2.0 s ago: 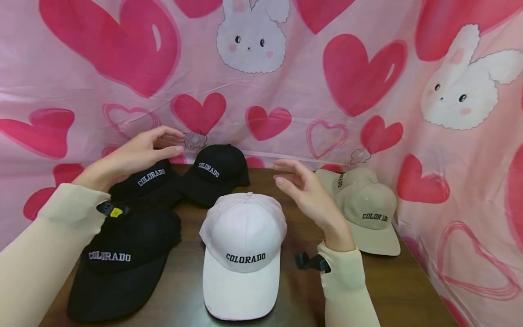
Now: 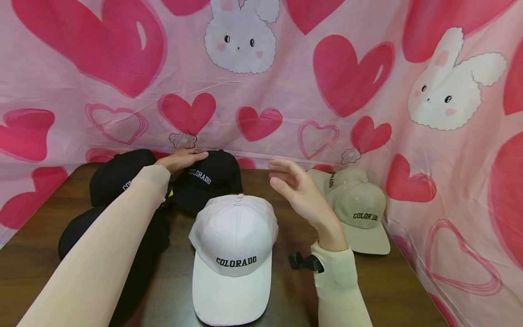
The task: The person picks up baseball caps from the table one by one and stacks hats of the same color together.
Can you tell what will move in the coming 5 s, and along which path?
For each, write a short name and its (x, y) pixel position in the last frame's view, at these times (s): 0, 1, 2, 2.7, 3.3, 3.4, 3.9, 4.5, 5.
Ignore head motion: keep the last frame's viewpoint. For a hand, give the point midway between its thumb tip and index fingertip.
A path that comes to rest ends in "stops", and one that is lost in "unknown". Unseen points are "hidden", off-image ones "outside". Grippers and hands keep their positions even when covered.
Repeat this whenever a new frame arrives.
black Colorado baseball cap: (207, 180) (200, 180) (187, 154) (186, 200) (192, 224) (192, 227) (194, 238) (208, 247) (199, 239)
left hand: (203, 153) (199, 148) (179, 121) (167, 156) (171, 179) (172, 183) (177, 193) (172, 198) (166, 186)
right hand: (270, 172) (268, 173) (268, 175) (252, 178) (229, 188) (227, 191) (229, 209) (247, 200) (241, 195)

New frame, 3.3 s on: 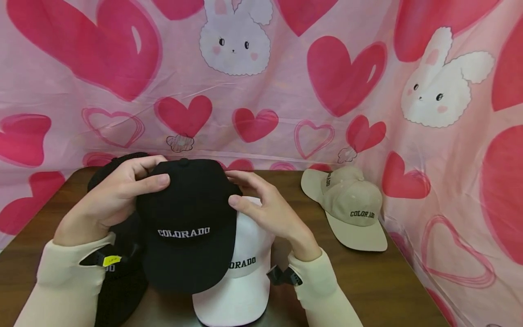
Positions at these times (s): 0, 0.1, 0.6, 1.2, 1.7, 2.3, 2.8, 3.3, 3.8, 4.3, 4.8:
black Colorado baseball cap: (188, 223) (187, 225) (190, 236) (205, 245) (194, 238) (172, 245) (117, 243) (87, 242) (87, 253) (92, 260) (93, 264)
left hand: (167, 179) (169, 183) (173, 193) (169, 198) (163, 187) (140, 194) (93, 187) (62, 191) (66, 211) (71, 219) (71, 225)
right hand: (225, 187) (223, 190) (225, 208) (242, 199) (237, 194) (213, 198) (169, 198) (132, 197) (123, 213) (124, 220) (124, 226)

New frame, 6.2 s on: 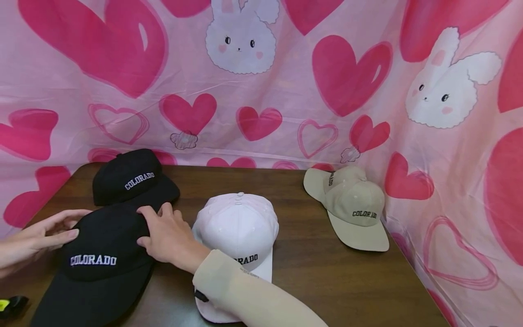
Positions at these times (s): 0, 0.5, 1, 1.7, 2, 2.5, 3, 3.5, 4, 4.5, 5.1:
black Colorado baseball cap: (134, 178) (134, 178) (134, 178) (134, 178) (134, 178) (133, 180) (128, 164) (156, 151) (194, 176) (211, 210) (205, 224)
left hand: (82, 225) (71, 213) (81, 184) unknown
right hand: (132, 228) (163, 216) (212, 189) (225, 180) (218, 186) (219, 186) (230, 179) (240, 172) (249, 163) (248, 163) (240, 182)

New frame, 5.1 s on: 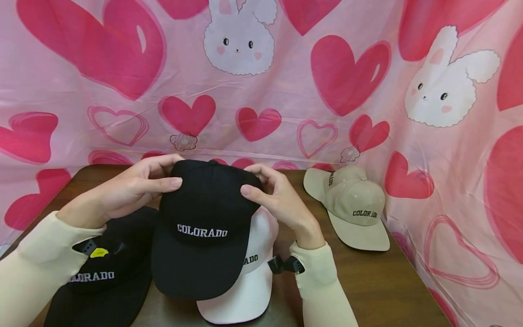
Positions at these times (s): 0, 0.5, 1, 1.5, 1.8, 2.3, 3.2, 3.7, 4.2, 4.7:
black Colorado baseball cap: (204, 227) (198, 235) (178, 238) (146, 248) (130, 253) (104, 256) (87, 267) (93, 268) (96, 268) (97, 264)
left hand: (183, 179) (177, 179) (157, 181) (127, 186) (108, 192) (74, 199) unknown
right hand: (239, 184) (235, 194) (219, 194) (192, 203) (179, 207) (147, 210) (124, 223) (130, 228) (137, 233) (138, 228)

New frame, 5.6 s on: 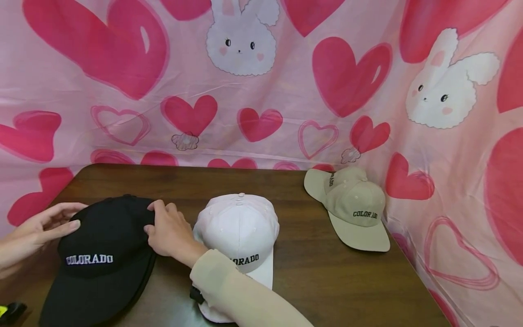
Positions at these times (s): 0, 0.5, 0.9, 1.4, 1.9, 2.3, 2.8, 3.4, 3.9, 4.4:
black Colorado baseball cap: (101, 257) (106, 254) (90, 256) stops
beige Colorado baseball cap: (361, 214) (361, 214) (361, 214) (361, 214) (361, 214) (361, 214) (356, 214) (345, 223) (337, 234) (334, 249)
left hand: (80, 216) (68, 216) (61, 200) (144, 196) (222, 214) (251, 223) (262, 229) (272, 231) (302, 229) (332, 214)
right hand: (141, 221) (145, 220) (211, 202) (299, 182) (357, 184) (376, 185) (379, 187) (376, 195) (374, 203) (375, 212)

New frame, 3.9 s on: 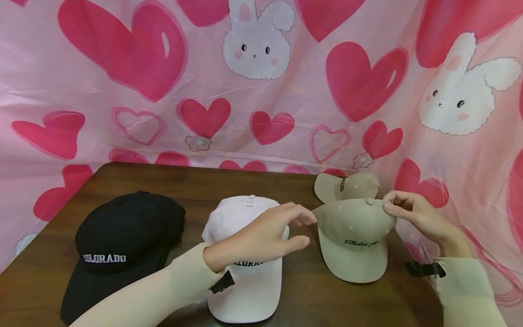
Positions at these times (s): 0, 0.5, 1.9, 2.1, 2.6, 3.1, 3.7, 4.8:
beige Colorado baseball cap: (354, 238) (354, 252) (342, 250) (340, 247) stops
left hand: (313, 233) (344, 219) (341, 215) (335, 211) (328, 212) (330, 217) (341, 216) (325, 229)
right hand: (387, 210) (388, 218) (367, 214) (361, 212) (354, 213) (352, 211) (375, 195) (367, 194)

